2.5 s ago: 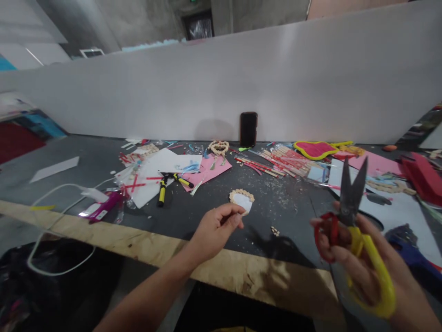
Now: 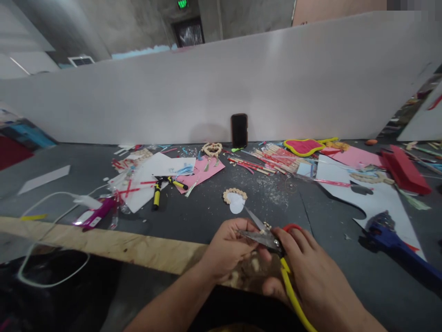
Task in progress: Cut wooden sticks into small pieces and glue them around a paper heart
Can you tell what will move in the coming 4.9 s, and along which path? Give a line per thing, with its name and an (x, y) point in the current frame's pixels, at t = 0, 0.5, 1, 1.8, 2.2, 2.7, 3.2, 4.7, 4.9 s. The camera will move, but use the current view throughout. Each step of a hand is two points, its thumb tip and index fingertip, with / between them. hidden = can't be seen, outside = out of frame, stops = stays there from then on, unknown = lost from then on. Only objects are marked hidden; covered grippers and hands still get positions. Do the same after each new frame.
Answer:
scissors with yellow and red handles: (280, 248) (282, 253) (284, 249) (285, 245) (286, 248) (288, 247) (287, 246) (289, 178) (284, 175)
left hand: (268, 238)/(262, 240) (263, 226)/(262, 232) (271, 229)/(267, 238) (268, 230)/(270, 238) (267, 233)/(277, 240) (268, 222)/(272, 227) (274, 232)/(273, 236) (252, 231)/(254, 232) (250, 232)/(250, 235)
right hand: (266, 270)/(271, 233) (274, 251)/(275, 251) (275, 262)/(275, 234) (274, 260)/(277, 235) (277, 253)/(278, 236) (278, 244)/(286, 248) (279, 257)/(280, 235) (290, 181)/(294, 175) (283, 181)/(285, 179)

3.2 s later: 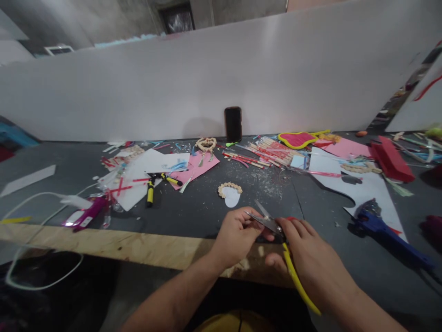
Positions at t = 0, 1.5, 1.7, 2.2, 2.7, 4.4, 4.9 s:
scissors with yellow and red handles: (281, 236) (284, 171) (278, 168) stops
thin wooden stick: hidden (245, 220) (241, 223) (250, 236) (211, 228) (178, 204) (178, 204)
left hand: (268, 223)/(267, 227) (247, 223)/(249, 224) (245, 224)/(245, 227) (251, 235)/(254, 241) (235, 223)/(237, 227) (258, 216)/(264, 219) (241, 225)/(245, 226)
right hand: (273, 246)/(274, 225) (284, 173)/(288, 167) (277, 174)/(279, 172) (257, 228)/(263, 239) (266, 225)/(266, 229) unknown

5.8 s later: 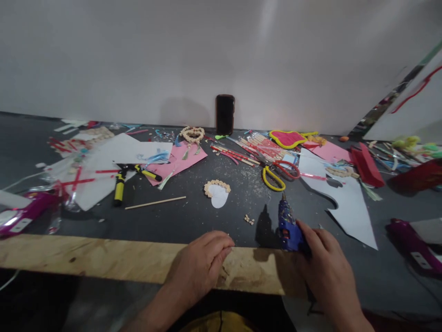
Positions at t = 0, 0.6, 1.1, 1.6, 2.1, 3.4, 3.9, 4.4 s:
blue hot glue gun: (290, 231) (329, 220) (303, 222) (298, 220) (300, 226) (315, 223) (332, 222) (331, 217)
left hand: (226, 247)/(234, 247) (229, 251)/(236, 251) (230, 255)/(238, 255) (230, 255)/(238, 255) (229, 257)/(238, 257) (240, 217)/(243, 222) (222, 226)/(223, 230) (237, 219)/(242, 221)
right hand: (299, 244)/(295, 223) (312, 239)/(309, 240) (301, 245)/(294, 237) (300, 252)/(287, 230) (302, 250)/(290, 232) (303, 236)/(303, 225) (321, 234)/(317, 216) (329, 224)/(336, 200)

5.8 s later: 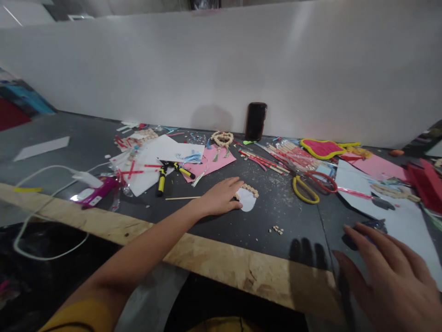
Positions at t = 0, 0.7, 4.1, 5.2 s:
thin wooden stick: (190, 197) (190, 197) (190, 197) (201, 196)
left hand: (241, 205)/(243, 182) (241, 202)/(247, 186) (193, 216)/(195, 206) (202, 197)/(204, 191)
right hand: (339, 253)/(339, 226) (258, 194)/(256, 191) unknown

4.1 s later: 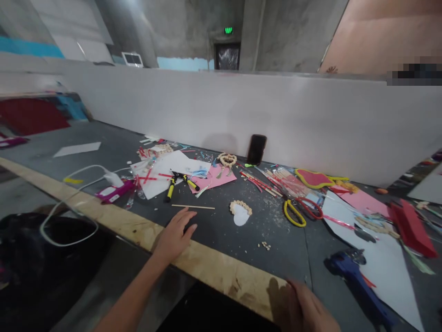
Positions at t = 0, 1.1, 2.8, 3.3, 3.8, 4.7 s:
thin wooden stick: (193, 207) (201, 207) (202, 233) (203, 232) (203, 234) (219, 241)
blue hot glue gun: (351, 270) (351, 270) (349, 273) (379, 279) (434, 321) (334, 276)
left hand: (193, 223)/(195, 214) (202, 207)/(205, 202) (219, 236)/(226, 233) (221, 235)/(227, 234) (221, 237)/(226, 234) (241, 241)/(244, 241)

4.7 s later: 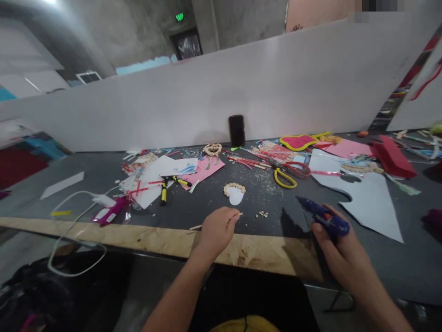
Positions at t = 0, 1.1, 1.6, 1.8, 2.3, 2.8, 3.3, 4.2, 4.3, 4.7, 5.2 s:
thin wooden stick: (215, 221) (195, 212) stops
blue hot glue gun: (326, 219) (317, 225) (316, 226) (316, 226) (316, 226) (317, 225) (317, 225) (290, 249) stops
small cut wooden piece: hidden hidden hidden hidden (255, 216) hidden hidden (247, 223) stops
left hand: (236, 215)/(240, 215) (260, 216)/(261, 212) (262, 215)/(264, 215) (260, 215)/(263, 216) (248, 213)/(256, 213) (249, 214)/(253, 214) (250, 214)/(253, 218) (249, 222)/(247, 222) stops
right hand: (313, 224)/(320, 206) (306, 235)/(309, 214) (306, 236)/(308, 215) (305, 237)/(308, 215) (306, 237)/(309, 216) (305, 235)/(309, 214) (307, 235)/(311, 214) (296, 261)/(289, 234) (295, 260)/(287, 233) stops

